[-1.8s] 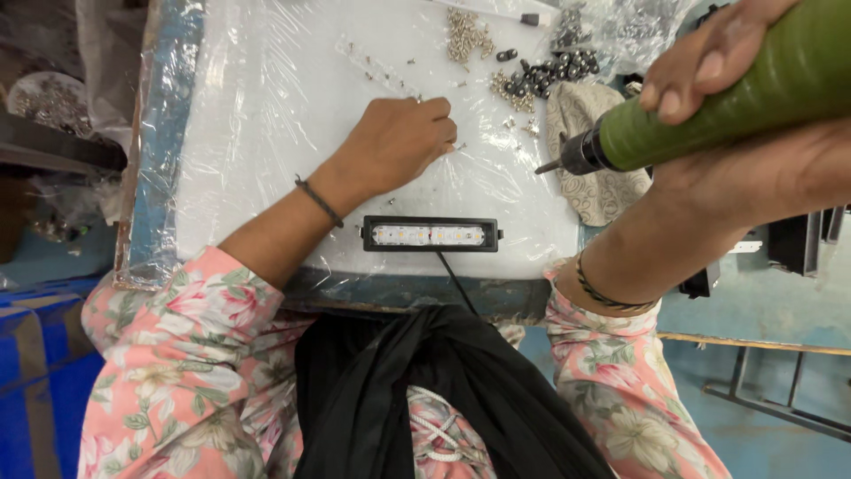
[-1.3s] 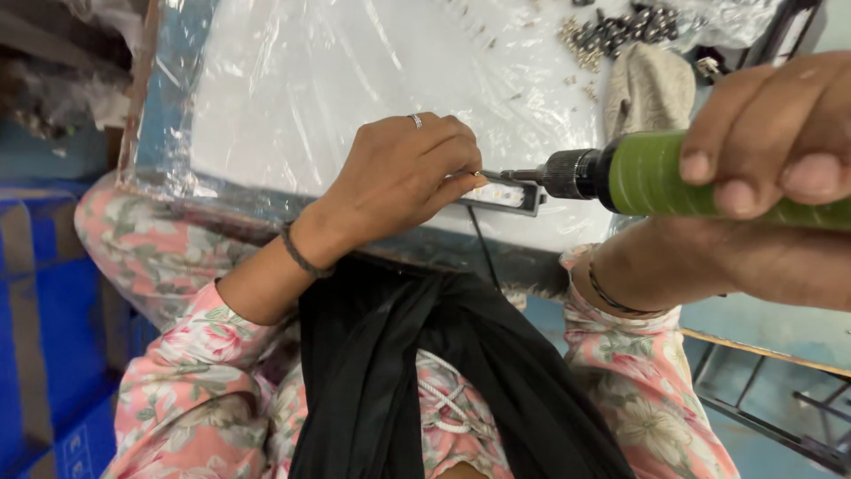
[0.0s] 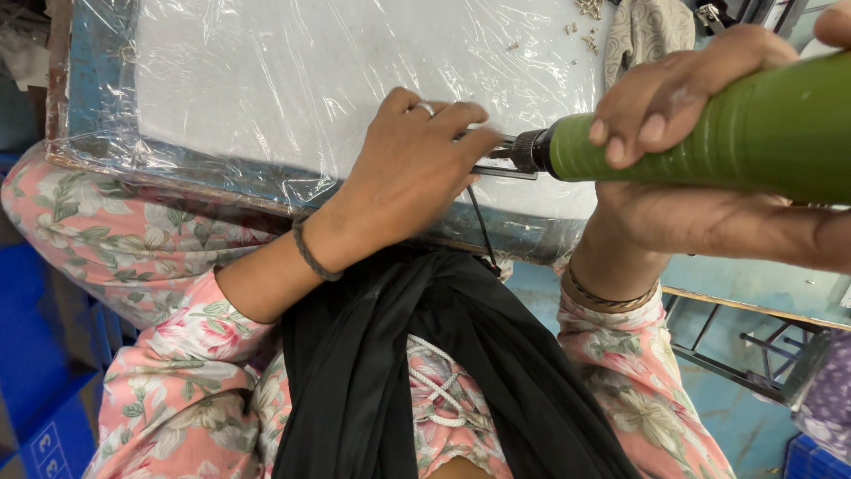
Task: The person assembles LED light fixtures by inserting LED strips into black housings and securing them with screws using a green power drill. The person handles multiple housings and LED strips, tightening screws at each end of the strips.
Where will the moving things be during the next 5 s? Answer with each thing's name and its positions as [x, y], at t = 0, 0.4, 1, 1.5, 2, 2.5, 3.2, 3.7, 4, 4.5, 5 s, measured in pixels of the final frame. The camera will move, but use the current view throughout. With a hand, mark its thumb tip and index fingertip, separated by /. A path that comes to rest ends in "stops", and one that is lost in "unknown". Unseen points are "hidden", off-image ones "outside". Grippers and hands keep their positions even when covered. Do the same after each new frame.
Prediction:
green power drill: [691, 136] [688, 142] outside [709, 142] [671, 158] [669, 179] [682, 167] [753, 151] outside outside outside
black housing with LED strip: [472, 156] [472, 159] [484, 156] [476, 152] [470, 162] [467, 156] [461, 161] [481, 111] stops
left hand: [479, 175]/[494, 134] [480, 172]/[496, 122] outside [464, 188]/[490, 124] [456, 164]/[483, 132] [462, 150]/[486, 129] [454, 167]/[480, 138] [469, 129]/[461, 127] [499, 94]/[504, 95] [474, 91]/[498, 67] outside
right hand: outside/[794, 30] outside/[753, 56] outside [836, 192]/[809, 146] outside/[730, 158] [804, 207]/[766, 211] outside/[765, 109] outside outside outside outside

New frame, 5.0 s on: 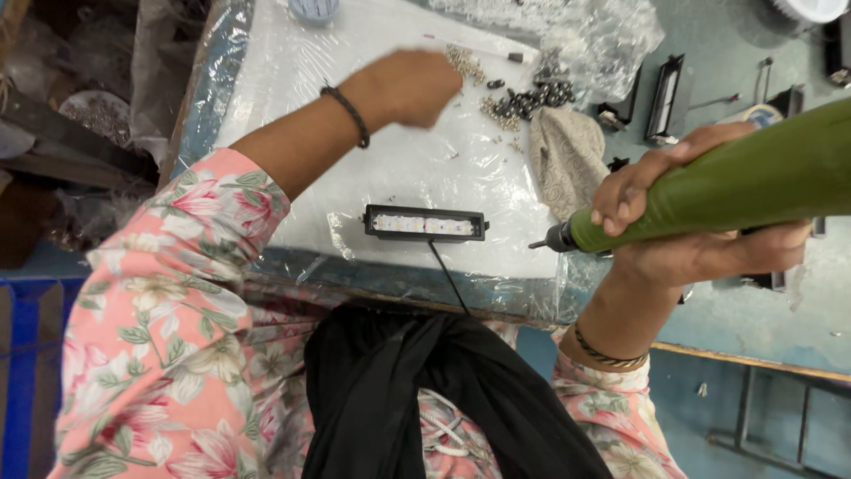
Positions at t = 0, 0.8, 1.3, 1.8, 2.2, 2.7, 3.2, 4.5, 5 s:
green power drill: [705, 189] [744, 185] [748, 179] [736, 156] [731, 141] [735, 151] [635, 218] [539, 219] [523, 221]
black housing with LED strip: [424, 225] [424, 225] [424, 225] [424, 225] [424, 225] [424, 225] [424, 225] [412, 263] [410, 261]
left hand: [422, 103]/[426, 102] [476, 101]/[482, 101] [475, 94]/[474, 97] [452, 165]/[452, 161] [472, 91]/[463, 68] [471, 85]/[460, 79] [427, 144]/[408, 145] [430, 286]/[424, 262] [425, 282]/[424, 248]
right hand: [820, 248]/[682, 167] [803, 259]/[682, 167] [795, 260]/[669, 171] [789, 220]/[661, 156] [767, 203]/[639, 148] [772, 213]/[646, 145] [802, 282]/[658, 168] [668, 280]/[558, 159] [637, 275]/[532, 165]

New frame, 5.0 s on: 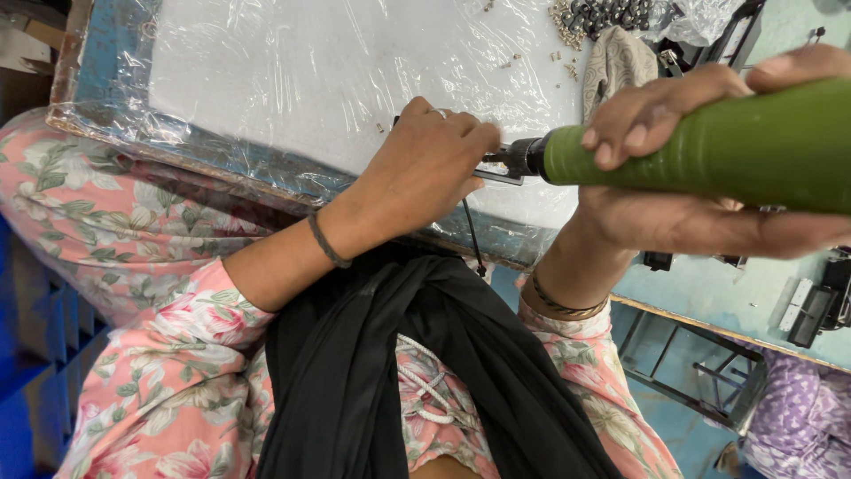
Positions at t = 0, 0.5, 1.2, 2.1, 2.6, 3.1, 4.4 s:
green power drill: [691, 149] [679, 133] [809, 111] [844, 61] [829, 57] [661, 177] [630, 198]
black housing with LED strip: [460, 153] [462, 157] [455, 149] [455, 149] [455, 149] [455, 149] [456, 188]
left hand: [474, 182]/[487, 142] [488, 178]/[500, 125] [486, 159]/[505, 91] outside [505, 52]/[514, 48] [461, 126]/[440, 112] [439, 224]/[434, 189]
right hand: [828, 253]/[757, 75] [812, 225]/[714, 50] outside outside outside outside/[761, 173] [812, 342]/[730, 124]

